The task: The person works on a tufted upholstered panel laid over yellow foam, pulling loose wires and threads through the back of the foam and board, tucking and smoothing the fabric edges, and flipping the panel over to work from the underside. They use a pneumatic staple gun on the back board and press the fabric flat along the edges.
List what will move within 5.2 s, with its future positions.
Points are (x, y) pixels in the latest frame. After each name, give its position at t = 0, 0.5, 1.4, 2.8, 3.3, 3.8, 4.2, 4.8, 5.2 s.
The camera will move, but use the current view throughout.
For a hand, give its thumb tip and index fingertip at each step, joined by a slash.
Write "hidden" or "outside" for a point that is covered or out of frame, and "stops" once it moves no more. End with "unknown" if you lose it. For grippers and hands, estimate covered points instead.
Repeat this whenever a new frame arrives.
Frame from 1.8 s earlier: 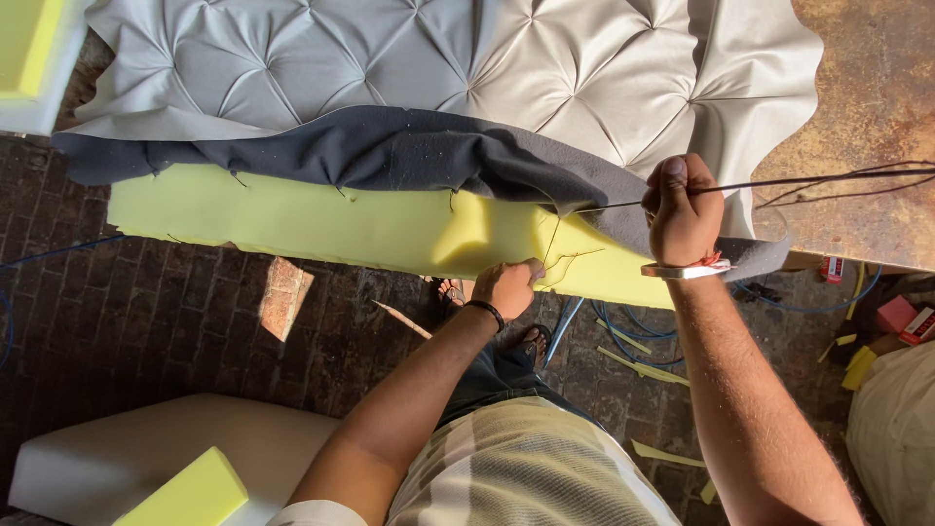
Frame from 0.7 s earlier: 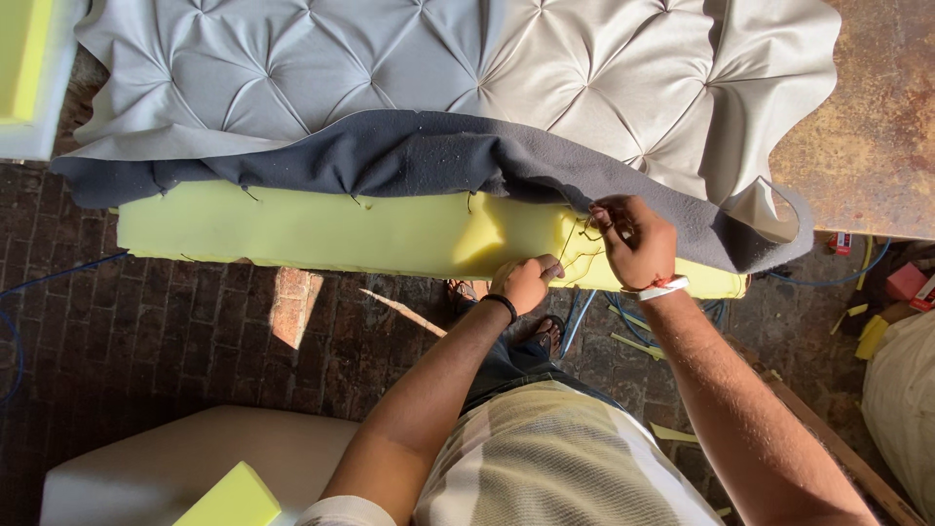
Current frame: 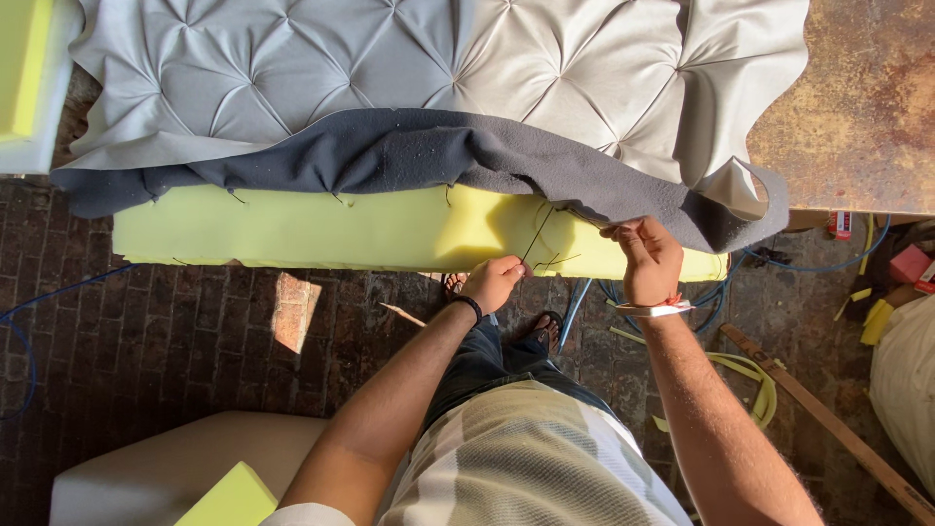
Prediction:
grey tufted upholstery fabric: (431, 88) (431, 88) (431, 88) (434, 80) (459, 85) (451, 95) (454, 98) (454, 93) (454, 82)
long metal upholstery needle: hidden hidden hidden outside outside (867, 258) (861, 265) (739, 257) (730, 239)
left hand: (520, 267)/(527, 272) (520, 265)/(526, 268) (505, 263)/(510, 265) (703, 206)/(691, 200) (693, 176)/(686, 191) (690, 181)/(686, 198) stops
right hand: (624, 226)/(616, 232) (552, 266)/(555, 255) (532, 242)/(541, 235) outside (847, 280)/(853, 281) (809, 231)/(819, 234) (793, 237)/(803, 242) (721, 238)/(728, 239) (737, 244)/(746, 243)

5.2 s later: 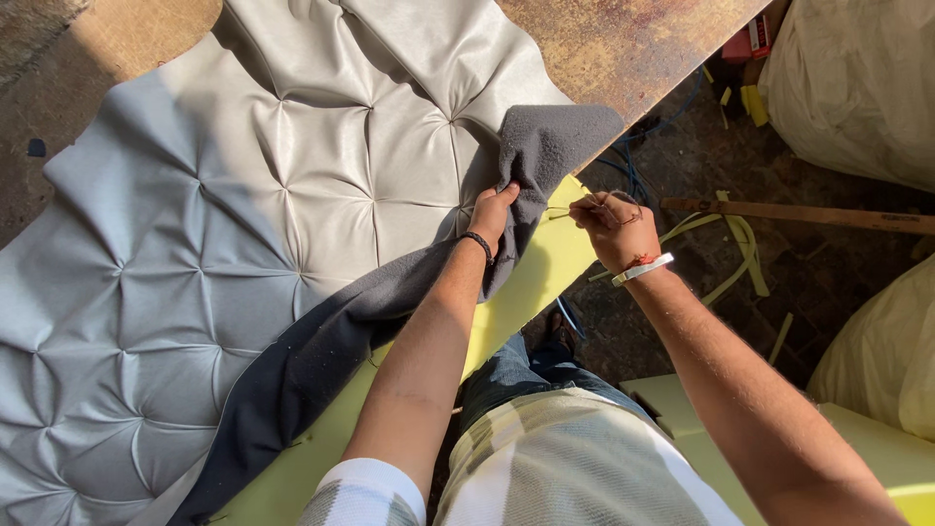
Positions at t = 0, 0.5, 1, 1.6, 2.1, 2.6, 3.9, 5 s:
grey tufted upholstery fabric: (285, 256) (288, 239) (289, 240) (290, 239) (245, 246) stops
long metal upholstery needle: (573, 209) hidden hidden hidden hidden hidden hidden (540, 227)
left hand: (517, 178)/(525, 182) (530, 182)/(524, 188) (517, 176)/(520, 184) (518, 177)/(520, 184) (605, 245)/(608, 227) (612, 255)/(615, 267) (602, 346)/(599, 337) (534, 304)/(525, 283)
right hand: (580, 210)/(585, 203) (582, 210)/(576, 206) (599, 219)/(584, 196) (628, 248)/(632, 243) (650, 280)/(646, 285) (580, 218)/(577, 207) (612, 254)/(610, 243) (616, 212)/(607, 216)

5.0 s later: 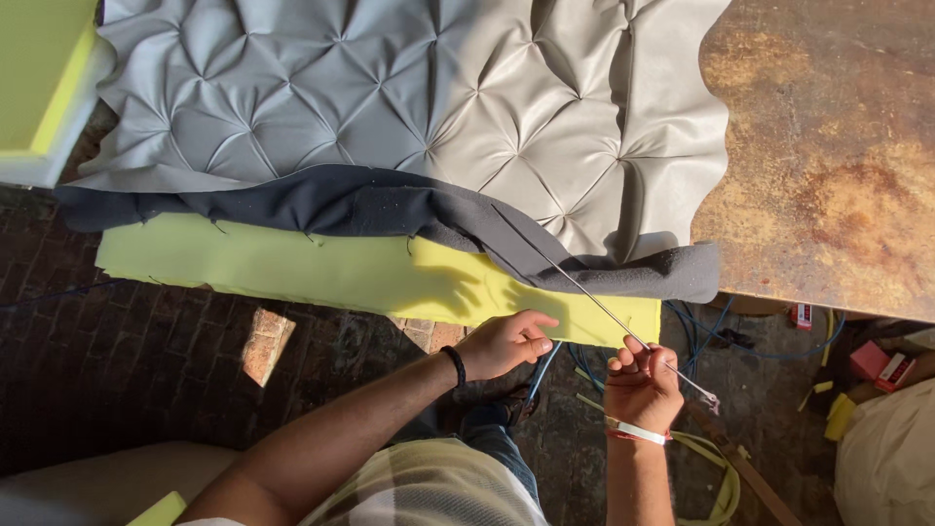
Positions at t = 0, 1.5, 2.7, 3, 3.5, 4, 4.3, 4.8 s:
grey tufted upholstery fabric: (409, 124) (409, 124) (409, 124) (409, 124) (409, 124) (429, 178) (420, 189) (444, 166)
long metal upholstery needle: (602, 307) outside outside stops
left hand: (546, 344)/(554, 327) outside (74, 217)/(56, 196) (129, 239)/(131, 234) (259, 294)/(266, 283) (385, 213)/(385, 180) (353, 305)/(362, 305) (393, 284)/(389, 276)
right hand: (665, 353)/(656, 348) (128, 193)/(132, 196) (136, 256)/(155, 257) (192, 286)/(214, 284) (355, 365)/(361, 361) (370, 310)/(393, 299) (409, 284)/(400, 237) (411, 266)/(406, 239)

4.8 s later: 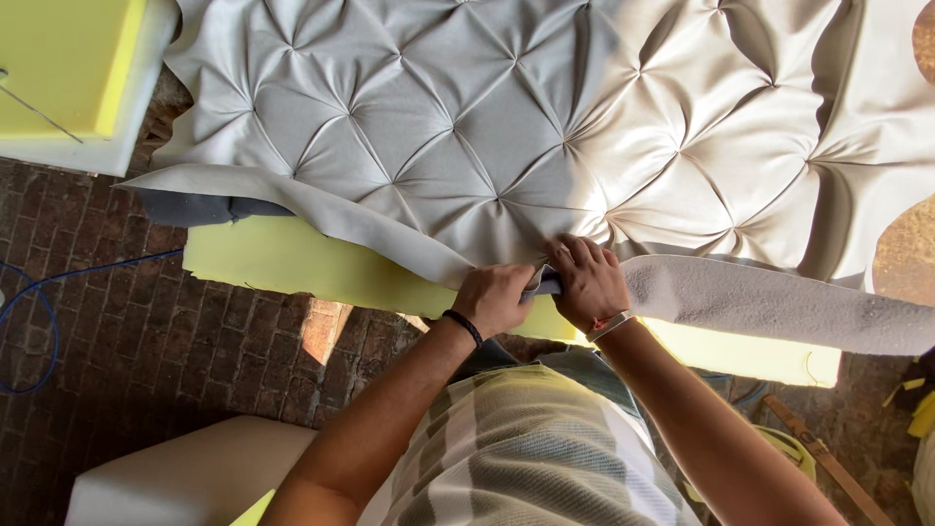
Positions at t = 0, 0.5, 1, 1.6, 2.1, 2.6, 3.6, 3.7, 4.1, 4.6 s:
grey tufted upholstery fabric: (526, 131) (515, 141) (509, 150) (501, 151) (530, 149) (541, 148) (533, 133) (531, 133) (513, 155) (505, 163)
left hand: (529, 293)/(523, 283) (484, 293)/(489, 290) (517, 229)/(520, 226) (525, 236)/(522, 238) (571, 285)/(552, 277) (564, 273)/(551, 266) (561, 277)/(548, 268) (558, 299)/(551, 259) (473, 253)/(491, 243) (448, 294)/(475, 284)
right hand: (555, 275)/(550, 244) (544, 279)/(537, 268) (557, 276)/(558, 272) (561, 300)/(554, 283) (584, 275)/(579, 270) (587, 235)/(583, 232) (603, 230)/(599, 229) (581, 246)/(578, 227) (527, 343)/(536, 273) (536, 315)/(539, 298)

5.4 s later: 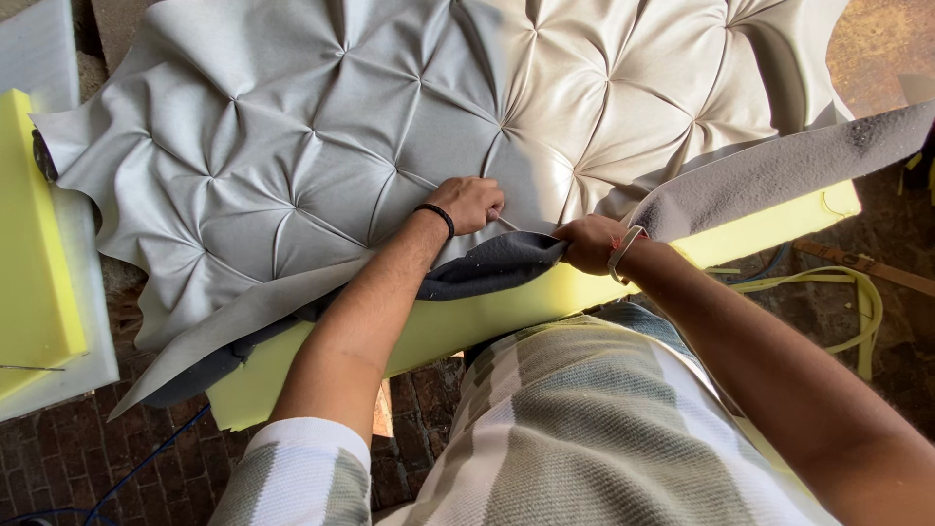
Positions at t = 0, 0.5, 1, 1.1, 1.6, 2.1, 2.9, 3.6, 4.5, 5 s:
grey tufted upholstery fabric: (446, 146) (456, 147) (466, 131) (465, 129) (446, 139) (333, 30) (318, 9) outside outside outside
board covered with yellow foam: (526, 300) (526, 300) (526, 300) (526, 300) (515, 305) (410, 140) (401, 114) outside outside outside
blue pneumatic staple gun: hidden hidden hidden hidden hidden (582, 215) (582, 215) (582, 215) (481, 11) outside
left hand: (491, 211)/(488, 214) (485, 286)/(474, 258) (486, 328)/(475, 282) (477, 309)/(473, 275) (459, 328)/(463, 270) (527, 117)/(469, 98) (585, 202)/(580, 217) outside unknown
right hand: (556, 254)/(551, 251) (551, 236)/(541, 231) (553, 288)/(531, 244) (557, 304)/(531, 244) (580, 291)/(533, 233) (570, 188)/(509, 88) (568, 113)/(520, 33) outside (463, 45)/(472, 4) outside

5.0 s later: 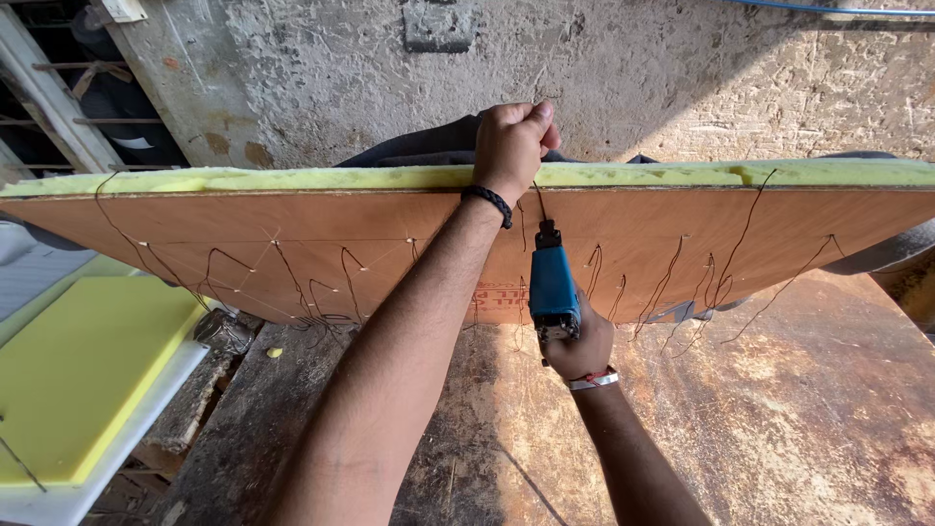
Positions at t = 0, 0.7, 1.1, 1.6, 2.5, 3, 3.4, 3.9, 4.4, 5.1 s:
grey tufted upholstery fabric: (446, 143) (450, 155) (478, 263) (507, 384) (493, 400) (490, 408) (489, 410) (497, 387) (460, 379) (451, 371)
board covered with yellow foam: (482, 241) (490, 248) (481, 330) outside outside stops
blue pneumatic staple gun: (552, 285) (549, 304) (553, 450) hidden hidden hidden hidden hidden hidden hidden
left hand: (548, 101)/(552, 142) (547, 115)/(551, 155) (586, 303)/(577, 333) outside outside (445, 476)/(445, 475) (479, 492)/(475, 488) (484, 482)/(468, 487) (455, 465)/(445, 469) (449, 466)/(434, 474)
right hand: (544, 316)/(562, 276) (544, 342)/(559, 297) (548, 463)/(556, 436) outside (495, 516)/(477, 488) outside/(479, 504) outside (501, 448)/(494, 446) (468, 430)/(466, 429) (463, 424)/(461, 425)

